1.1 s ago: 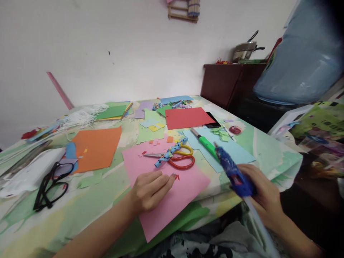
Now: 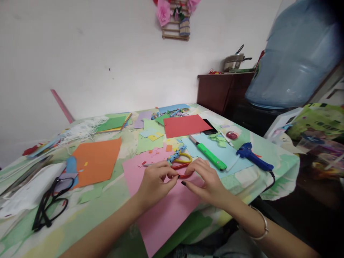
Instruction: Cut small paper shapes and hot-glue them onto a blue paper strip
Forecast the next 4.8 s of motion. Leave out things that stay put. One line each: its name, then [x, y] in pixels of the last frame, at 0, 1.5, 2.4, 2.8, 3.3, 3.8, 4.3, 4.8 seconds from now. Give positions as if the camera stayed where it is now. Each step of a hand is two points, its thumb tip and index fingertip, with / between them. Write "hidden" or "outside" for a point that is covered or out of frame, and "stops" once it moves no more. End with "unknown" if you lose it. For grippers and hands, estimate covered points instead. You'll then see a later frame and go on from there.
left hand: [176, 175]/[180, 177] [171, 158]/[170, 151] [173, 158]/[172, 154] [172, 157]/[172, 155] [172, 156]/[172, 154] stops
right hand: [186, 180]/[186, 177] [177, 151]/[178, 151] [176, 152]/[178, 154] stops

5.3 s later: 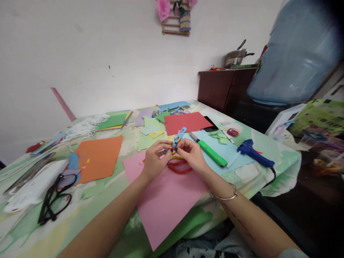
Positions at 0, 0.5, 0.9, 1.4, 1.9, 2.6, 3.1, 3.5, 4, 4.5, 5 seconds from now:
decorated blue paper strip: [175, 145] [175, 145] [175, 145] [175, 145] [175, 145] [175, 145] [175, 145] [173, 146] [172, 146] [171, 146] [164, 142]
left hand: [171, 151]/[173, 151] [171, 150]/[173, 152] [171, 150]/[174, 152] [172, 150]/[174, 152] [172, 151]/[174, 152] [173, 152]/[174, 152] [174, 153]/[175, 152] [172, 153]/[172, 147] [172, 152]/[170, 149] [171, 150]/[168, 146] [167, 144]/[157, 136]
right hand: [176, 150]/[179, 150] [177, 150]/[178, 150] [178, 151]/[179, 150] [177, 151]/[178, 150] [178, 152]/[178, 151] [176, 151]/[179, 151] [176, 151]/[179, 151] [179, 149]/[179, 148] [180, 146]/[178, 146] [181, 145]/[185, 147] [167, 161]/[167, 154]

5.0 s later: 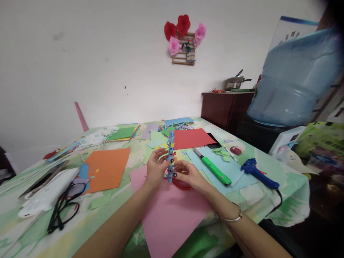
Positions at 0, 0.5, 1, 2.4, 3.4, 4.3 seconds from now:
decorated blue paper strip: [171, 156] [173, 153] [171, 156] [170, 152] [180, 148] [180, 156]
left hand: [173, 159]/[165, 150] [176, 161]/[167, 149] [175, 159]/[168, 149] [171, 156]/[169, 159] [173, 159]/[173, 155] [182, 170]/[181, 166]
right hand: [172, 175]/[173, 168] [173, 178]/[171, 173] [175, 180]/[172, 175] [175, 176]/[172, 171] [177, 169]/[175, 162] [187, 158]/[186, 159]

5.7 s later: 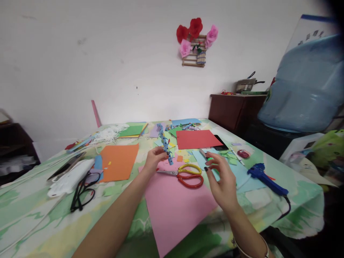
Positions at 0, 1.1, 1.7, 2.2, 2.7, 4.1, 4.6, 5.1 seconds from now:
decorated blue paper strip: [165, 144] [147, 153] [147, 153] [147, 153] [146, 150] [171, 143] [168, 143] [149, 144]
left hand: [168, 154]/[168, 151] [205, 192]/[208, 174] [230, 223]/[235, 208] [172, 158]/[172, 148] [143, 158]/[142, 159] [163, 160]/[163, 154] [163, 161]/[163, 156] [148, 158]/[147, 156]
right hand: [209, 169]/[205, 158] [182, 173]/[180, 178] [166, 180]/[163, 177] [177, 171]/[174, 171] [161, 148]/[162, 149] [179, 135]/[180, 137] [177, 137]/[176, 137] [174, 146]/[174, 145]

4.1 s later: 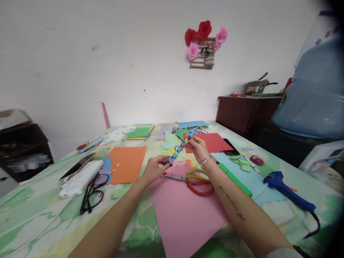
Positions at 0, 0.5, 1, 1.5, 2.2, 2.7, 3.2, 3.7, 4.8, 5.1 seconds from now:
decorated blue paper strip: [181, 147] [178, 147] [158, 146] [155, 151] stops
red and yellow scissors: [192, 180] [192, 180] [192, 180] [192, 180] [192, 180] [192, 181] [201, 173] [200, 168] stops
pink paper sheet: [185, 204] [185, 204] [185, 204] [185, 204] [185, 204] [185, 203] [181, 203] [170, 209] [173, 215] [171, 215]
small orange paper rectangle: [188, 163] [188, 163] [188, 163] [188, 163] [188, 163] [188, 163] [188, 163] [188, 163] [178, 175] [175, 176]
left hand: [171, 163]/[172, 158] [171, 164]/[171, 159] [155, 161]/[154, 159] [154, 160]/[149, 155] [162, 166]/[161, 166] [160, 165]/[160, 166] [156, 165]/[155, 166] [153, 167]/[150, 166] [159, 171]/[157, 171] [159, 171]/[157, 171]
right hand: [188, 138]/[189, 140] [186, 140]/[185, 140] [182, 149]/[181, 148] [175, 160]/[175, 157] [179, 154]/[180, 153] [197, 186]/[191, 174] [204, 170]/[199, 163] [198, 160]/[200, 159] [179, 178]/[177, 173] [178, 176]/[177, 173]

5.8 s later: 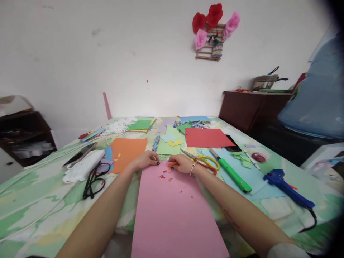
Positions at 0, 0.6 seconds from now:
pink paper sheet: [173, 206] [170, 199]
small orange paper rectangle: [171, 166] [182, 148]
left hand: [161, 164]/[159, 164] [156, 159]/[154, 157]
right hand: [174, 167]/[171, 166] [180, 151]/[180, 149]

